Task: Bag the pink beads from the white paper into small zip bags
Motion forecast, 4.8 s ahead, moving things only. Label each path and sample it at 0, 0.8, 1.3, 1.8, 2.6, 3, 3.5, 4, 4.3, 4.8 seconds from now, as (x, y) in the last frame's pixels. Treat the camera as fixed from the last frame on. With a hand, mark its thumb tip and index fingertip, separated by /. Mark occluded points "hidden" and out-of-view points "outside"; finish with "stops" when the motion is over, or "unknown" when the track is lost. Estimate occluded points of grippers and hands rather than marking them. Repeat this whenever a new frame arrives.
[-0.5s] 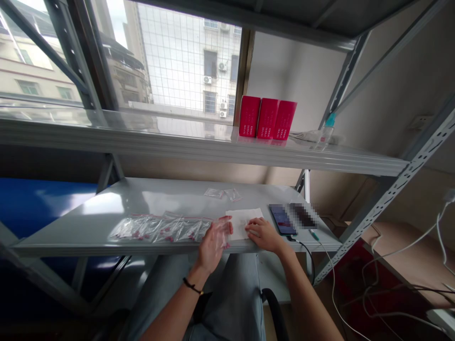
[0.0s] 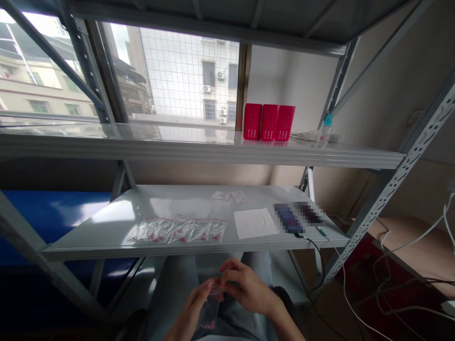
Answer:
small clear zip bag with pink beads: (217, 289) (214, 306) (214, 296) (187, 284) (213, 319) (216, 297) (202, 292) stops
left hand: (209, 283)/(219, 283) (207, 291)/(211, 297) (200, 291)/(201, 302) (176, 284)/(174, 281) (214, 304)/(214, 314) (208, 291)/(204, 304) (195, 284)/(194, 292) (192, 284)/(191, 290) (192, 285)/(192, 292) (193, 286)/(191, 297)
right hand: (225, 287)/(220, 291) (218, 289)/(222, 297) (242, 265)/(244, 272) (316, 219)/(317, 217) (210, 304)/(220, 315) (240, 269)/(242, 280) (322, 225)/(316, 219) (320, 225)/(315, 216) stops

